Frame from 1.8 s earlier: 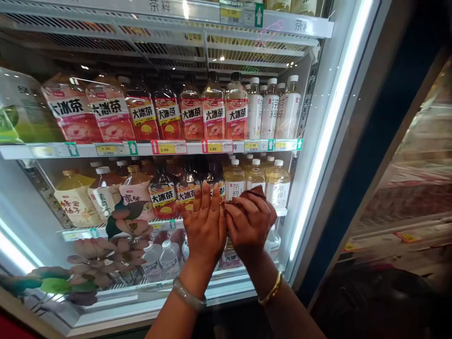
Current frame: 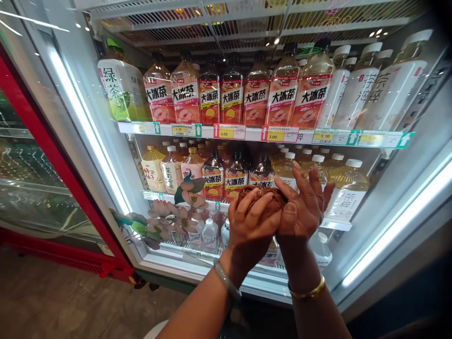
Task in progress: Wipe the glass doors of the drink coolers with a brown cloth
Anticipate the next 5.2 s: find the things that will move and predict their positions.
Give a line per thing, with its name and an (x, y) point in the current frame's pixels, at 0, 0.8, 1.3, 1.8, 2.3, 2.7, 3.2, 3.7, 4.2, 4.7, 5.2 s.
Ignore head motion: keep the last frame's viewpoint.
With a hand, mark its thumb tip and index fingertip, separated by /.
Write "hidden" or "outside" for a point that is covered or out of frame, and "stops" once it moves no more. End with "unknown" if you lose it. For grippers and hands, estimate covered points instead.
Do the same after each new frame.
brown cloth: (260, 198) (253, 197) (229, 190) (206, 189) (209, 192) (207, 187) (223, 197) (228, 199) (227, 192) (230, 195) (226, 195)
left hand: (271, 213)/(278, 205) (257, 209)/(260, 199) (238, 204)/(236, 194) (212, 197)/(204, 187) (216, 202)/(208, 192) (215, 200)/(208, 187) (225, 207)/(220, 197) (237, 214)/(234, 203) (230, 206)/(231, 188) (237, 207)/(244, 194) (231, 203)/(232, 196)
right hand: (291, 202)/(278, 177) (275, 199)/(270, 181) (264, 200)/(258, 180) (254, 201)/(247, 184) (250, 200)/(244, 184) (250, 202)/(243, 186) (249, 201)/(242, 186) (251, 203)/(242, 186) (247, 202)/(246, 181) (249, 200)/(253, 178) (245, 199)/(250, 177)

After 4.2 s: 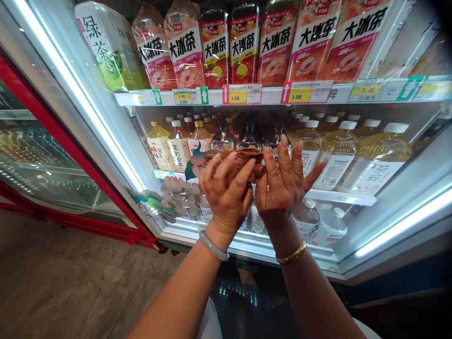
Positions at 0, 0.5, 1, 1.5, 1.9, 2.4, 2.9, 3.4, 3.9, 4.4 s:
brown cloth: (242, 164) (245, 167) (240, 168) (245, 170) (242, 164) (248, 174) (246, 172) (249, 175) (250, 177) (239, 172)
left hand: (245, 179)/(247, 159) (253, 180)/(261, 165) (246, 176)/(248, 168) (247, 179)/(250, 168) (243, 175)/(244, 164) (252, 182)/(254, 174) (248, 183)/(251, 172) (249, 184)/(250, 175) (252, 188)/(254, 179) (244, 182)/(242, 174)
right hand: (265, 174)/(264, 149) (267, 172)/(273, 145) (262, 171)/(269, 145) stops

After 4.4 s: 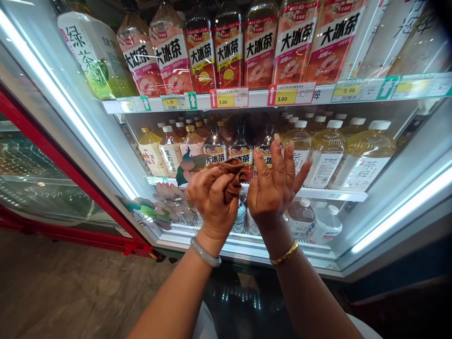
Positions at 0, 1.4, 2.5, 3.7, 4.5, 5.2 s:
brown cloth: (230, 176) (223, 171) (221, 171) (245, 170) (300, 179) (279, 171)
left hand: (235, 186)/(232, 178) (232, 178)/(226, 162) (226, 175)/(220, 160) (250, 175)/(246, 160) (296, 186)/(306, 172) (286, 175)/(286, 167)
right hand: (260, 176)/(255, 150) (255, 175)/(255, 149) (254, 171)/(263, 146) (280, 167)/(277, 149) (324, 162)/(323, 139) (325, 168)/(335, 142)

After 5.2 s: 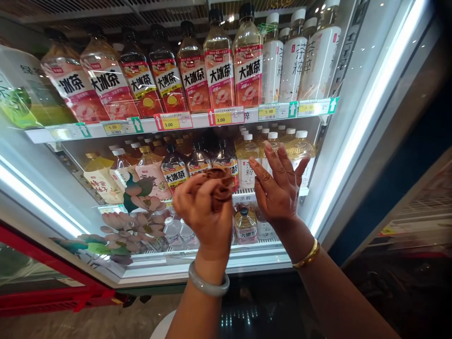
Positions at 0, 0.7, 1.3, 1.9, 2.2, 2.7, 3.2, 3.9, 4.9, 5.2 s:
brown cloth: (218, 186) (234, 183) (238, 183) (258, 189) (246, 183) (264, 190) (267, 190) (253, 183) (257, 183) (275, 189)
left hand: (226, 188)/(221, 182) (240, 187)/(238, 171) (244, 185)/(243, 175) (261, 191)/(264, 182) (252, 188)/(254, 176) (267, 194)/(270, 184) (272, 197)/(274, 185) (262, 189)/(261, 178) (263, 187)/(264, 175) (275, 196)/(278, 184)
right hand: (256, 178)/(251, 158) (278, 171)/(277, 146) (276, 174)/(277, 149) (278, 175)/(276, 151) (280, 175)/(276, 151) (281, 176)/(276, 151) (281, 176)/(277, 152) (294, 172)/(287, 150) (297, 172)/(294, 147) (296, 171)/(292, 148)

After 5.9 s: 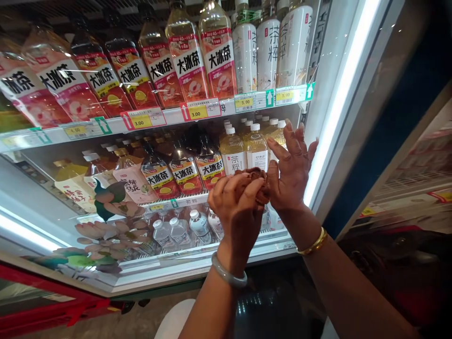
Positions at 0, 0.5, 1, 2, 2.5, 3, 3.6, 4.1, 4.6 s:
brown cloth: (252, 185) (250, 186) (252, 185) (242, 184) (226, 180) (251, 184) (248, 185) (240, 182) (232, 178)
left hand: (257, 191)/(258, 180) (252, 190)/(254, 180) (254, 190)/(257, 180) (247, 188)/(247, 177) (234, 182)/(230, 172) (258, 191)/(258, 180) (255, 190)/(255, 180) (246, 185)/(246, 175) (240, 181)/(236, 172)

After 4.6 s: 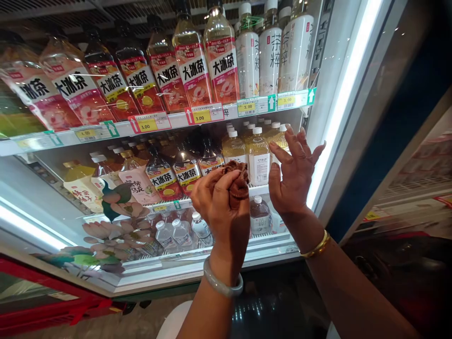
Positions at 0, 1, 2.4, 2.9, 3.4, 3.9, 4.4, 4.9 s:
brown cloth: (234, 180) (235, 181) (239, 183) (224, 181) (223, 160) (224, 139) (249, 127) (255, 111)
left hand: (242, 184)/(239, 174) (243, 185)/(240, 174) (244, 187)/(242, 175) (229, 181)/(225, 171) (230, 164)/(228, 151) (232, 149)/(233, 131) (256, 137)/(260, 119) (261, 121)/(264, 102)
right hand: (275, 168)/(269, 145) (279, 165)/(268, 144) (275, 160)/(267, 137) (272, 160)/(267, 136) (270, 151)/(264, 131) (273, 145)/(266, 124) (283, 141)/(279, 113) (283, 142)/(294, 104)

